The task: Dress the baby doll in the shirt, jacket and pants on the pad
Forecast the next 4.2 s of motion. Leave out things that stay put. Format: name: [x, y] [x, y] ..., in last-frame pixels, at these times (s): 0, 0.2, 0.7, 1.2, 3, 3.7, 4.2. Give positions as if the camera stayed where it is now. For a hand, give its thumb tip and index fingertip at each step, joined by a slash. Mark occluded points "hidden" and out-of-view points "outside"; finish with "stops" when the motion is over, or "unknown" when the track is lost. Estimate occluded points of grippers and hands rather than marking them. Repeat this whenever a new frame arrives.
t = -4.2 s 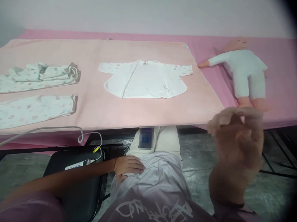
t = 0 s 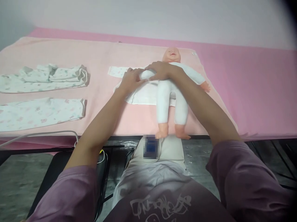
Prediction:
baby doll with white cloth body: [172, 81] [172, 80] [175, 80] [174, 81] [171, 79] [149, 76] [153, 76]
left hand: [150, 80]/[145, 72] [149, 84]/[141, 69] [145, 81]/[138, 78] [144, 76]/[139, 78] unknown
right hand: [149, 82]/[144, 71] [149, 80]/[149, 73] [154, 73]/[156, 70] [151, 76]/[150, 70] [181, 73]/[182, 68] [162, 69]/[164, 60] [164, 89]/[165, 88]

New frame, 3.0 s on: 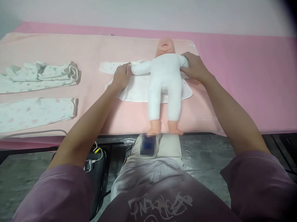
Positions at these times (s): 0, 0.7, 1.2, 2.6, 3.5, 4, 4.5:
baby doll with white cloth body: [165, 75] [141, 71] [146, 71] [148, 81] [147, 72] stops
white patterned baby shirt: [144, 84] [144, 84] [144, 84] [162, 82] [164, 79] [165, 77] [165, 75]
right hand: [175, 68]/[177, 62] [156, 64]/[158, 54] [159, 85]/[160, 84] [180, 59]/[180, 64] [179, 80]/[178, 70] [178, 76]/[182, 62] [177, 67]/[186, 73]

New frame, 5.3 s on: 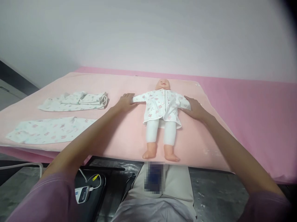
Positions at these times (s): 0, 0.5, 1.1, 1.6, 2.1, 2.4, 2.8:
white patterned baby shirt: [161, 105] [163, 103] [163, 103] [164, 99] stops
left hand: [139, 103]/[136, 95] [132, 95]/[134, 92] [132, 101]/[134, 93] [159, 113]/[160, 109] [148, 117]/[146, 111] [146, 117]/[143, 113] [162, 115]/[161, 111]
right hand: [181, 107]/[182, 98] [191, 103]/[189, 97] [191, 110]/[193, 96] [171, 117]/[168, 116] [181, 120]/[179, 113] [183, 119]/[183, 114] [165, 115]/[168, 112]

